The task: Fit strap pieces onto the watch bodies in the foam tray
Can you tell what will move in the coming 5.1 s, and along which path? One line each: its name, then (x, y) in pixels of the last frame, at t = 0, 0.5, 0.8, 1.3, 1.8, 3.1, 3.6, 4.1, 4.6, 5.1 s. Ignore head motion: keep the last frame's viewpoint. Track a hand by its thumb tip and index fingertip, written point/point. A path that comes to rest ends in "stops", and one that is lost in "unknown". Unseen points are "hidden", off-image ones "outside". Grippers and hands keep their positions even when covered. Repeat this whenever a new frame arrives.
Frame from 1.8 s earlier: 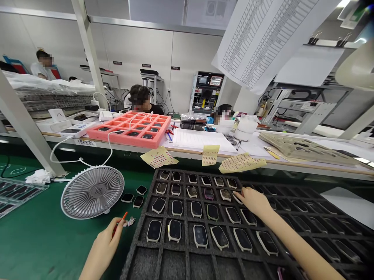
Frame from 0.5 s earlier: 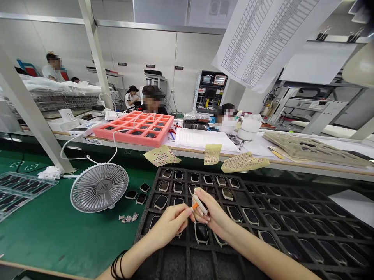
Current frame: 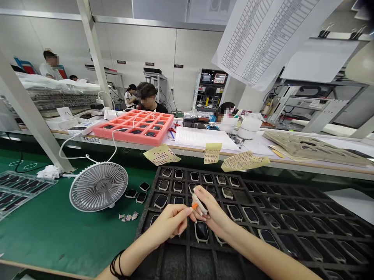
orange pry tool: (193, 207) (192, 207) (190, 204) (155, 202) (126, 218) (195, 206) (196, 207) (194, 205) (188, 197) (191, 200)
silver watch body: (200, 205) (197, 206) (198, 203) (216, 191) (241, 192) (241, 196) stops
silver watch body: (227, 193) (227, 193) (227, 193) (227, 193) (227, 193) (206, 204) (202, 204) (200, 203) (193, 207) (195, 204)
left hand: (193, 207)/(194, 222) (191, 208)/(193, 223) (191, 206)/(188, 223) (164, 202)/(156, 215) (132, 216)/(127, 223) (193, 209)/(195, 222) (193, 209)/(194, 224) (194, 206)/(195, 221) (187, 198)/(187, 212) (194, 208)/(195, 203)
right hand: (194, 189)/(196, 197) (191, 191)/(193, 202) (193, 188)/(196, 200) (213, 181)/(213, 185) (232, 187)/(236, 191) (201, 191)/(202, 201) (197, 190)/(198, 198) (196, 189)/(197, 200) (186, 193)/(191, 208) (190, 192)/(193, 197)

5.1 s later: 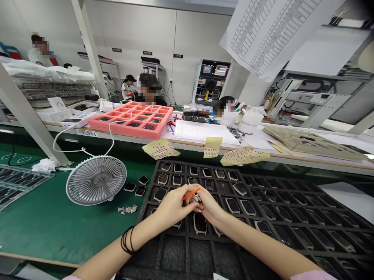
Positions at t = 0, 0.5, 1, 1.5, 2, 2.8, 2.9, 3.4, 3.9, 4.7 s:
orange pry tool: (191, 194) (195, 201) (127, 202) (125, 205) (194, 203) (194, 199) (192, 198) (177, 190) (132, 205) (170, 193)
silver watch body: (195, 198) (194, 193) (226, 186) stops
purple watch body: (210, 185) (210, 185) (210, 185) (211, 184) (203, 191) (201, 199) (199, 199) (190, 198) (207, 184) hidden
silver watch body: (193, 181) (193, 181) (193, 181) (193, 181) (193, 181) (193, 181) (193, 181) (193, 181) (193, 181) (185, 183)
left hand: (194, 201)/(195, 197) (192, 200)/(194, 202) (132, 204)/(130, 208) (131, 204)/(130, 207) (189, 203)/(191, 217) (194, 200)/(194, 217) (193, 198)/(192, 215) (184, 191)/(177, 203) (136, 205)/(129, 215) (167, 197)/(172, 204)
right hand: (190, 186)/(192, 191) (191, 184)/(193, 190) (220, 181)/(223, 184) (206, 186)/(210, 183) (204, 182)/(201, 184) (192, 183)/(194, 194) (191, 182)/(194, 192) (189, 181)/(188, 184) (204, 179)/(205, 180) (184, 176)/(182, 176)

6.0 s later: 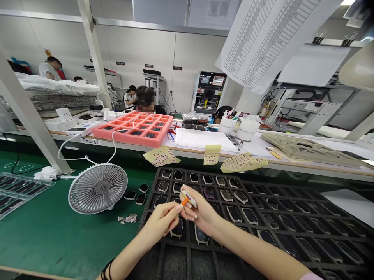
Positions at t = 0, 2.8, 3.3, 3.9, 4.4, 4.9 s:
orange pry tool: (184, 202) outside outside (117, 266) (109, 252) (126, 219)
silver watch body: (189, 198) hidden (213, 219) (215, 219) (199, 197) (193, 190)
left hand: (183, 205)/(184, 221) outside outside outside/(124, 270) (109, 268)/(117, 254) (124, 227)/(130, 225)
right hand: (184, 186)/(186, 195) (223, 248)/(218, 236) (215, 228)/(209, 218) (217, 229)/(211, 224) (198, 198)/(193, 197) (195, 190)/(190, 194)

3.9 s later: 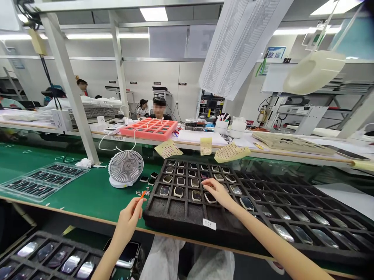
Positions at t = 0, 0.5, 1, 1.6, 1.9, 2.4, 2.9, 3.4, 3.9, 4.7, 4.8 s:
orange pry tool: (143, 195) (137, 191) (145, 180) (157, 173) (167, 166) (171, 165) (172, 165) (161, 162) (140, 186) (152, 172) (152, 173)
silver watch body: (205, 184) (195, 171) (189, 167) stops
silver watch body: (181, 172) (181, 172) (181, 172) (179, 168) (175, 166) (175, 166) (176, 167) (174, 164) (179, 168) hidden hidden
left hand: (143, 201)/(145, 202) (139, 194)/(141, 196) (145, 182)/(147, 186) (155, 173)/(158, 178) (165, 167)/(168, 174) (170, 164)/(171, 174) (171, 165)/(172, 175) (164, 161)/(163, 170) (144, 184)/(141, 192) (155, 171)/(155, 178) (155, 171)/(155, 178)
right hand: (204, 186)/(201, 185) (194, 173)/(191, 174) (193, 171)/(189, 174) (176, 167)/(177, 165) (172, 158)/(171, 160) (171, 156)/(173, 162) (171, 157)/(173, 164) (173, 159)/(172, 160) (175, 167)/(175, 166) (166, 170)/(167, 168) (165, 171)/(166, 168)

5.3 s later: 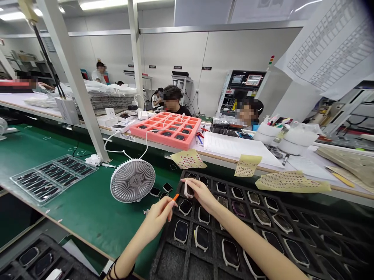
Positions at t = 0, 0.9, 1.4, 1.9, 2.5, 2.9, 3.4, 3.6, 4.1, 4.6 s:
orange pry tool: (175, 198) (186, 201) (187, 203) (172, 190) (153, 208) (154, 203) (174, 201) (187, 206) (192, 208) (192, 209)
silver watch body: (189, 189) (191, 197) (191, 201) (189, 190) stops
silver watch body: (185, 207) (185, 207) (185, 207) (185, 207) (185, 207) (185, 207) (183, 202) (190, 201) (195, 204) (195, 206)
left hand: (174, 201)/(176, 209) (186, 203)/(186, 217) (185, 205)/(186, 220) (177, 192)/(173, 203) (157, 207)/(153, 218) (158, 203)/(157, 205) (174, 206)/(176, 213) (185, 209)/(188, 221) (190, 210)/(192, 224) (191, 210)/(194, 224)
right hand: (185, 182)/(182, 184) (185, 185)/(185, 190) (185, 188)/(187, 194) (188, 183)/(187, 183) (188, 193)/(185, 187) (185, 206)/(190, 205) (182, 201)/(182, 196) (187, 192)/(186, 195) (190, 192)/(193, 200) (190, 192)/(193, 199)

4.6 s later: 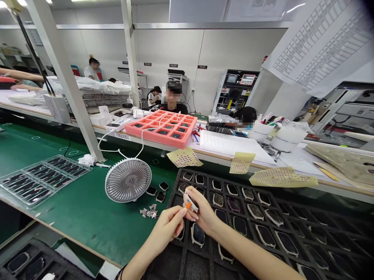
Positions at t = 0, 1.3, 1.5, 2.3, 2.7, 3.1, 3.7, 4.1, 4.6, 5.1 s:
orange pry tool: (188, 206) (179, 199) (174, 196) (149, 210) (168, 204) (197, 208) (199, 208) (197, 208) (176, 197) (154, 208)
silver watch body: (191, 203) (191, 201) (185, 201) stops
silver watch body: hidden hidden hidden (200, 211) (197, 206) (202, 206) (204, 207) (202, 208) (205, 198) (198, 211)
left hand: (187, 208)/(190, 221) (187, 200)/(180, 211) (179, 197)/(173, 210) (153, 207)/(147, 217) (174, 202)/(170, 215) (196, 209)/(195, 223) (200, 209)/(199, 225) (197, 208)/(197, 224) (184, 200)/(176, 211) (158, 209)/(154, 217)
right hand: (186, 190)/(189, 196) (186, 192)/(186, 194) (187, 189)/(185, 189) (201, 208)/(205, 208) (193, 207)/(194, 202) (200, 193)/(199, 197) (199, 193)/(200, 198) (198, 195)/(199, 199) (203, 192)/(201, 191) (210, 208)/(210, 205)

